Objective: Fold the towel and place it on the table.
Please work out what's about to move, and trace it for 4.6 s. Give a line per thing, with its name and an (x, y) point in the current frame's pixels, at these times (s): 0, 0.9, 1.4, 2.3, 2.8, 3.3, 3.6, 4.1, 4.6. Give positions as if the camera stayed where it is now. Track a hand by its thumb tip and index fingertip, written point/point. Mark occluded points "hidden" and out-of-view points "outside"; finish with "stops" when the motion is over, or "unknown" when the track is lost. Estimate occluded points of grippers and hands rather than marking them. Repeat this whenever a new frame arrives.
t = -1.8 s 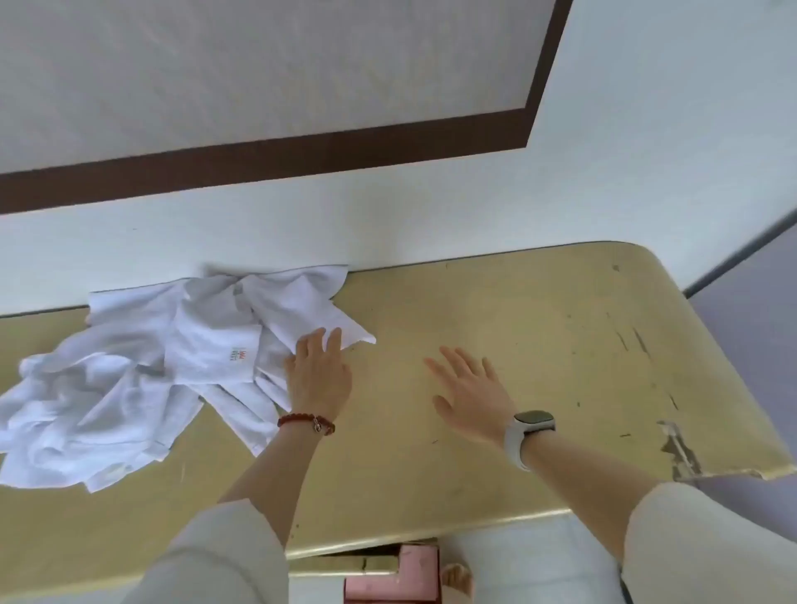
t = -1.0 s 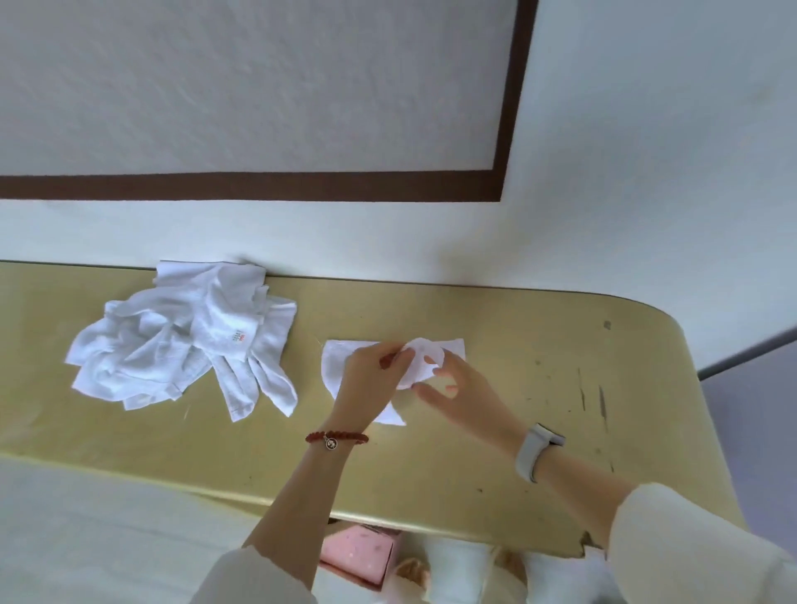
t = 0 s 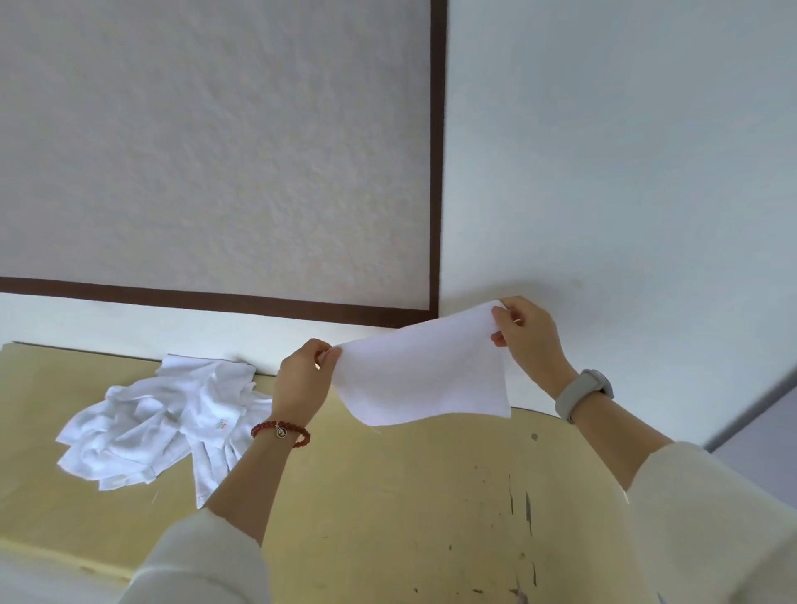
small white towel: (426, 369) (384, 528) (393, 510) (386, 507) (384, 508) (388, 503) (378, 510) (354, 495) (353, 490)
left hand: (333, 345)/(330, 354) (316, 564)/(320, 563) (328, 475)/(332, 477) (354, 474)/(357, 471) (362, 468)/(364, 475) (369, 487)/(374, 478) (367, 510)/(373, 492) (358, 566)/(357, 567) (366, 568)/(357, 561)
right hand: (498, 306)/(489, 312) (467, 561)/(467, 581) (469, 487)/(461, 488) (412, 477)/(408, 477) (400, 473)/(398, 480) (411, 485)/(404, 483) (418, 523)/(415, 506) (397, 582)/(398, 582) (396, 557)/(392, 561)

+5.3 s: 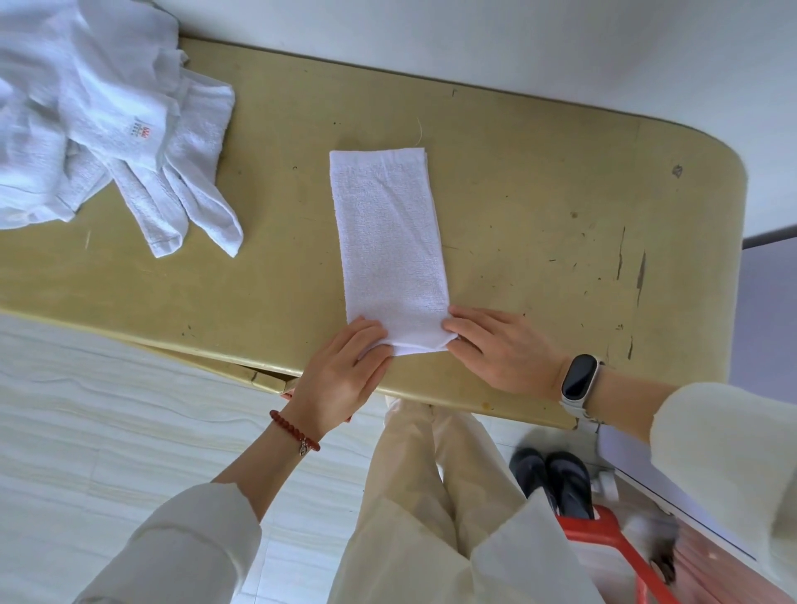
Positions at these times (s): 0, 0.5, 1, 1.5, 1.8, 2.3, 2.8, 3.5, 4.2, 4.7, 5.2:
small white towel: (390, 249) (391, 236) (421, 179) (451, 13) (437, 3) outside (430, 284) (434, 302) (433, 305) (433, 305) (443, 304)
left hand: (386, 349)/(385, 345) (370, 327)/(372, 327) (393, 207)/(385, 199) outside outside (337, 52)/outside (395, 368)/(412, 359) (395, 229)/(386, 182) (381, 200)/(391, 182) (384, 196)/(384, 187) (393, 206)/(388, 189)
right hand: (461, 336)/(459, 342) (458, 298)/(460, 310) (494, 135)/(487, 137) outside outside outside (490, 368)/(475, 372) (466, 190)/(468, 185) (484, 195)/(472, 193) (478, 241)/(478, 251) (489, 260)/(482, 250)

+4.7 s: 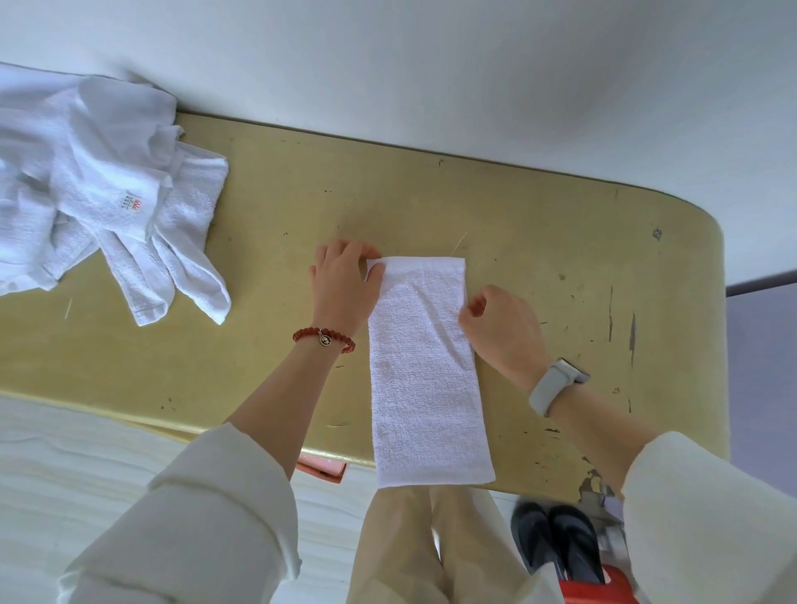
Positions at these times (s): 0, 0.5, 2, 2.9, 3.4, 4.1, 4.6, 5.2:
small white towel: (426, 370) (436, 370) (440, 293) (440, 316) (434, 316) (399, 298) outside hidden
left hand: (374, 261)/(374, 252) (384, 272)/(378, 254) (382, 233)/(397, 231) (403, 310)/(412, 294) (428, 312)/(410, 269) (352, 287)/(348, 274) outside unknown
right hand: (469, 305)/(470, 315) (481, 322)/(474, 313) (491, 229)/(482, 232) (480, 317)/(463, 285) (445, 307)/(443, 277) (438, 259)/(429, 241) outside unknown

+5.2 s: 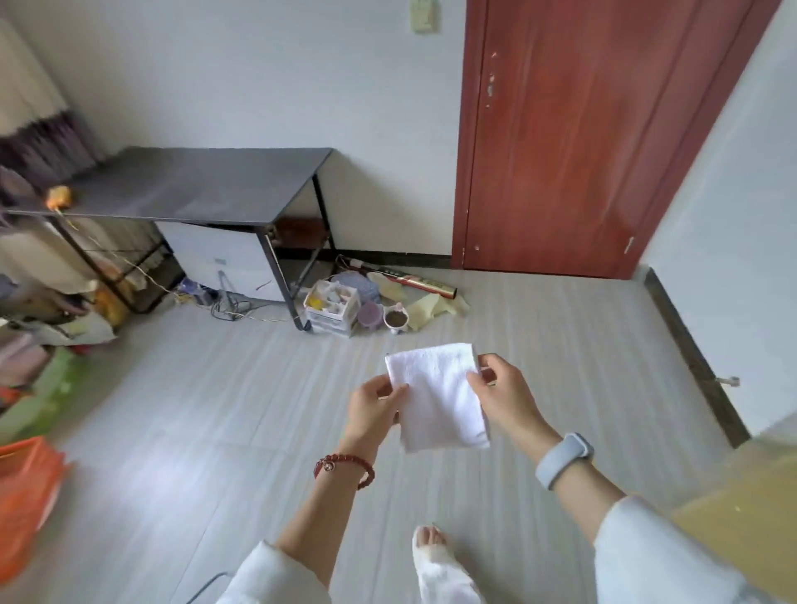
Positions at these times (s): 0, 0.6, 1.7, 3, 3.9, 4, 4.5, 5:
small white towel: (437, 397) (240, 230) (222, 161) (236, 150) hidden hidden hidden hidden
left hand: (407, 389)/(404, 403) (212, 229)/(212, 233) (211, 161)/(214, 162) (228, 148)/(229, 144) (342, 207)/(355, 209) (367, 237)/(381, 242) (642, 474)/(665, 503) outside
right hand: (469, 372)/(470, 374) (265, 222)/(266, 222) (238, 160)/(240, 158) (252, 147)/(254, 146) (331, 249)/(342, 247) (344, 289)/(356, 286) outside/(573, 585) outside

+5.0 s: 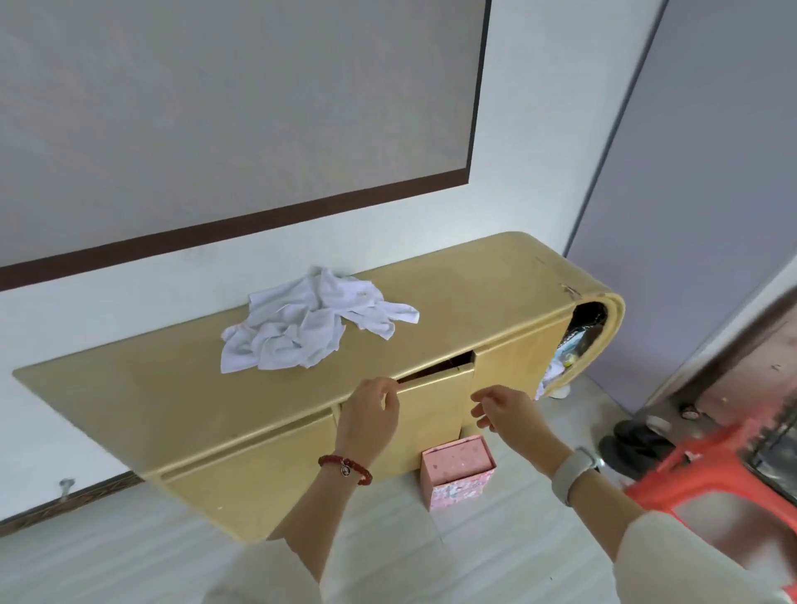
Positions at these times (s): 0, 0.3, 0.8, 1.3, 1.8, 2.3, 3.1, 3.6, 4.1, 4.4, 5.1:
small white towel: (390, 310) (390, 310) (389, 304) (464, 250) (514, 194) (502, 255) (499, 279) (493, 284) stops
left hand: (389, 393)/(397, 387) (385, 331)/(391, 329) (393, 305)/(399, 306) (458, 223)/(454, 230) (478, 181)/(473, 186) (483, 280)/(483, 279) (458, 273)/(462, 275) (455, 275)/(450, 272) (474, 270)/(473, 274) (469, 270)/(471, 272) (488, 284)/(474, 278)
right hand: (489, 401)/(470, 400) (454, 344)/(443, 345) (455, 304)/(447, 306) (477, 227)/(470, 230) (544, 154)/(532, 156) (551, 253)/(547, 255) (524, 253)/(520, 257) (512, 258)/(506, 255) (491, 274)/(490, 272) (489, 263)/(487, 269) (499, 282)/(488, 276)

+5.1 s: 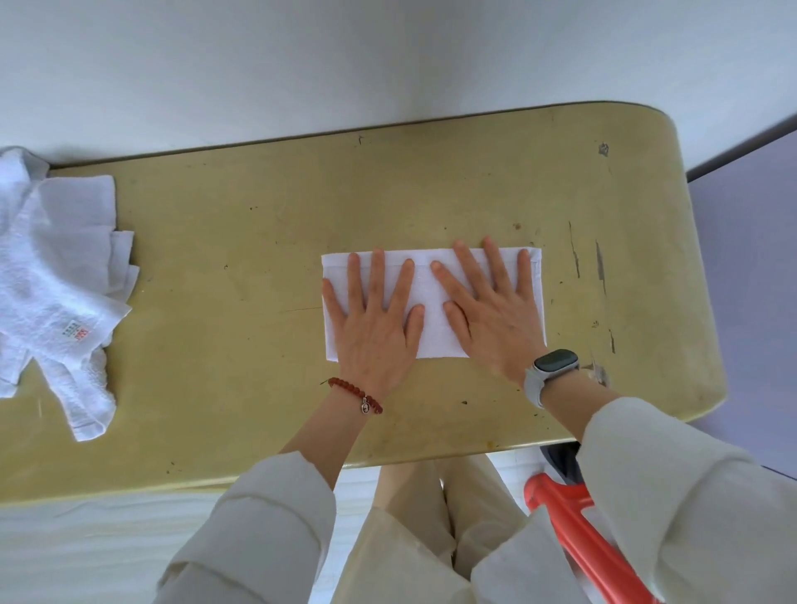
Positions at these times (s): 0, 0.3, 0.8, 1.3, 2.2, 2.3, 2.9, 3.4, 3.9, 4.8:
small white towel: (432, 304) (419, 307) (364, 301) (356, 296) (358, 291) (358, 289) (360, 283) (358, 283) (351, 290) (316, 320)
left hand: (415, 305)/(402, 263) (398, 301)/(387, 263) (369, 351)/(372, 342) (416, 401)/(388, 387) (300, 273)/(306, 286) (297, 266)/(303, 282) (297, 254)/(299, 281) (338, 299)/(320, 269) (309, 297)/(291, 276) (268, 348)/(246, 339)
right hand: (449, 302)/(440, 264) (502, 283)/(493, 266) (458, 378)/(443, 377) (450, 355)/(442, 362) (392, 240)/(397, 248) (387, 232)/(394, 237) (383, 223)/(399, 236) (368, 283)/(357, 254) (373, 262)/(368, 238) (350, 285)/(352, 254)

